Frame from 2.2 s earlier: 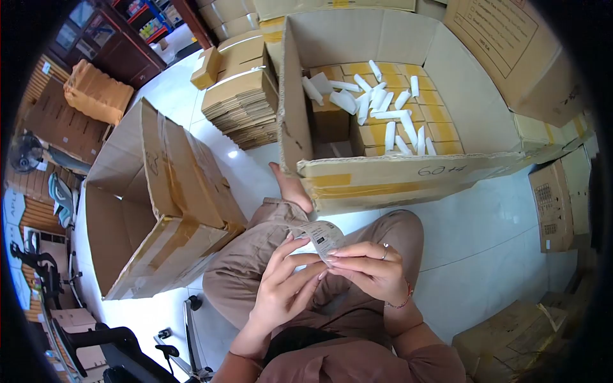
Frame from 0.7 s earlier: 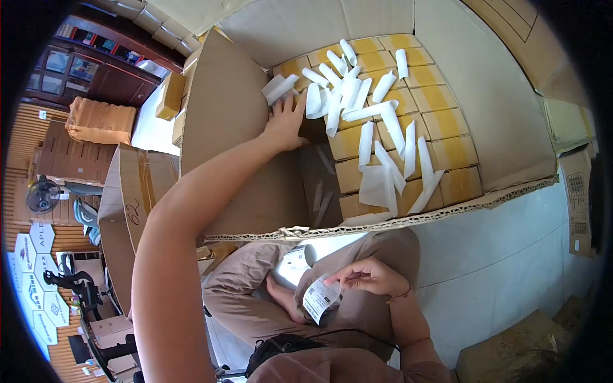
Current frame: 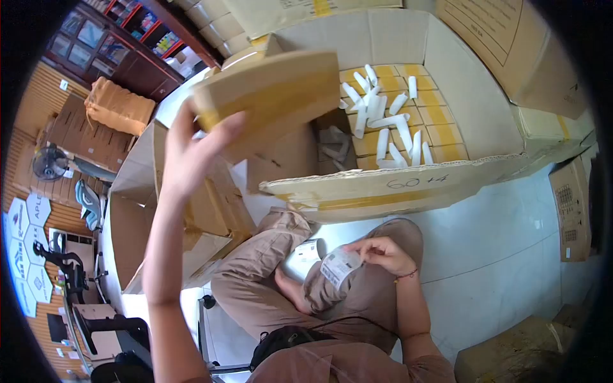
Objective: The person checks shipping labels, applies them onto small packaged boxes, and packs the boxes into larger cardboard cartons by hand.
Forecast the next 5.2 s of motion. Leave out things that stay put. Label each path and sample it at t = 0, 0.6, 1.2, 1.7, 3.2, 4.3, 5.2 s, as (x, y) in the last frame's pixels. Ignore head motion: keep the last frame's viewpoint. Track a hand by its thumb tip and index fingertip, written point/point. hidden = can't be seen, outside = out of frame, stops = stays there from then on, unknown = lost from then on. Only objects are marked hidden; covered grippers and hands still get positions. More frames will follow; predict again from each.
white shipping label: (340, 267) (286, 306) (245, 289) (238, 277) (168, 289) hidden hidden
small brown box with yellow tape: (269, 102) (261, 276) (254, 282) (254, 274) (174, 275) (182, 257) (187, 257)
left hand: (236, 114)/(223, 97) (208, 285)/(217, 269) (207, 295)/(211, 275) (216, 288)/(215, 273) (135, 309)/(132, 300) (175, 262)/(181, 247) (171, 246)/(185, 252)
right hand: (363, 258)/(361, 260) (311, 330)/(318, 327) (264, 312)/(257, 300) (226, 325)/(227, 278) (217, 292)/(219, 261) (168, 255)/(158, 252) (171, 260)/(160, 258)

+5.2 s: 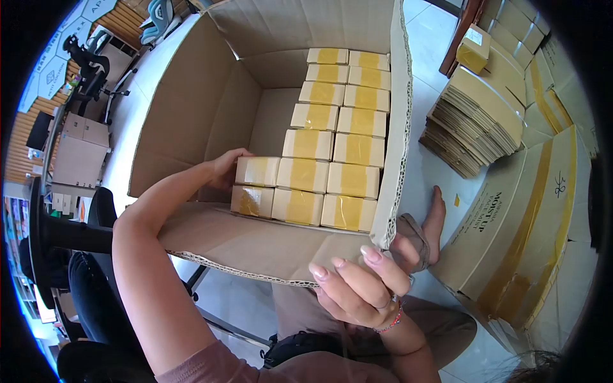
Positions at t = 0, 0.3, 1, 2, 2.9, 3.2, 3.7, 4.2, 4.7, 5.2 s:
white shipping label: hidden hidden (401, 283) (432, 345) (436, 376) (439, 376) (427, 363) (434, 371) (454, 362) (442, 350)
white label backing paper: hidden hidden hidden hidden hidden hidden hidden hidden (476, 318) (572, 268)
left hand: (254, 151)/(263, 168) (250, 139)/(263, 162) (182, 115)/(194, 123) (406, 362)/(407, 351) outside outside (407, 382)/(413, 378) (421, 376)/(430, 374) (465, 310)/(480, 297) (569, 260)/(588, 232)
right hand: (323, 274)/(317, 275) (323, 281)/(322, 276) (406, 288)/(420, 285) (441, 353)/(448, 340) outside/(451, 371) outside/(456, 370) (437, 373)/(460, 361) (435, 380)/(444, 377) (465, 372)/(465, 369) (457, 351)/(456, 345)

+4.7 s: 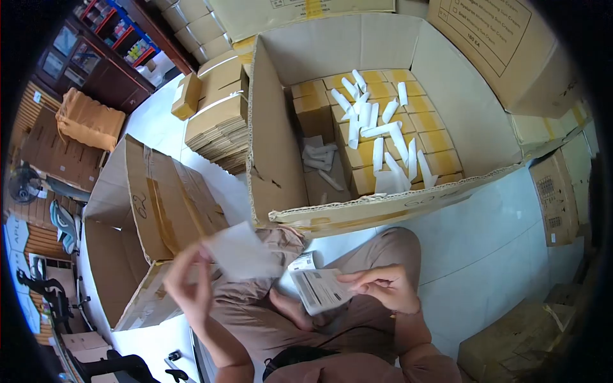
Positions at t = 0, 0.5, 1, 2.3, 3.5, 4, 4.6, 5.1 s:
white shipping label: (322, 289) (331, 284) (337, 275) (281, 345) (202, 317) (81, 286) hidden hidden
small brown box with yellow tape: (314, 115) (314, 115) (320, 113) (246, 315) (179, 323) (70, 300) (148, 264) (147, 264)
white label backing paper: (241, 253) (382, 82) hidden hidden hidden hidden hidden hidden
left hand: (204, 259)/(199, 246) (360, 87)/(350, 47) (312, 130)/(304, 95) (221, 312)/(231, 301) (181, 339)/(174, 321) (82, 311)/(69, 306) (151, 275)/(149, 255) (135, 262)/(159, 267)
right hand: (362, 285)/(353, 282) (356, 272)/(346, 269) (359, 261)/(350, 259) (312, 362)/(308, 350) (241, 304)/(246, 259) (160, 296)/(151, 284) (170, 293)/(159, 289) (161, 291)/(156, 291)

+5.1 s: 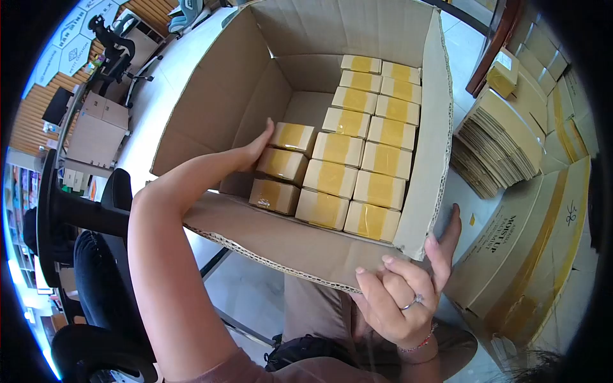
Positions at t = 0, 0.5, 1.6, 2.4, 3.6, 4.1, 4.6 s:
white shipping label: hidden hidden hidden hidden (412, 292) (426, 315) (418, 320)
left hand: (273, 116)/(286, 143) (277, 127)/(279, 158) (283, 131)/(293, 160) (270, 286)/(305, 227) outside outside unknown
right hand: (369, 280)/(365, 277) (377, 275)/(367, 272) (358, 277)/(362, 276) (451, 301)/(471, 292) (417, 298)/(420, 300) (429, 323)/(430, 326) (422, 328)/(423, 330)

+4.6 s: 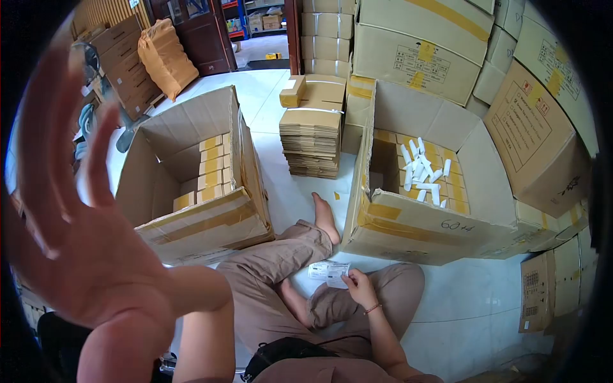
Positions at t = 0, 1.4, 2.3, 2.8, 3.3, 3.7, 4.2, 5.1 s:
white shipping label: (336, 275) (335, 282) hidden hidden hidden (398, 233) (378, 232) (379, 234)
right hand: (343, 277)/(347, 279) (340, 283)/(345, 283) (485, 292)/(492, 283) (519, 331)/(523, 329) (535, 329)/(532, 328) (415, 245)/(413, 240) (394, 246)/(398, 221) (393, 249)/(402, 220)

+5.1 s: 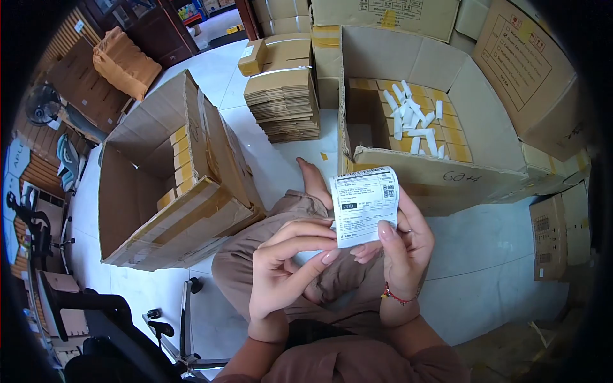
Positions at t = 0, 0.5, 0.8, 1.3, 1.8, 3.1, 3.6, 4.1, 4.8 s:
white shipping label: (365, 207) (344, 225) (346, 218) (390, 181) (499, 233) (503, 230) (515, 249) (459, 240) (306, 235)
small brown box with yellow tape: (363, 96) (363, 96) (363, 96) (363, 96) (363, 96) (366, 98) (388, 77) (335, 202) (270, 239)
white label backing paper: hidden hidden hidden (338, 187) (442, 53) (444, 106) stops
left hand: (331, 257)/(337, 244) (332, 247)/(337, 234) (342, 242)/(346, 228) (357, 178)/(371, 169) (460, 63)/(450, 57) (351, 107)/(356, 79) (389, 76)/(365, 58) (251, 214)/(254, 183) (241, 249)/(246, 217)
right hand: (386, 224)/(393, 183) (360, 243)/(363, 225) (354, 236)/(358, 220) (446, 204)/(436, 204) (504, 223)/(500, 224) (497, 229)/(498, 226) (504, 246)/(509, 237) (486, 260)/(477, 266) (330, 284)/(323, 260)

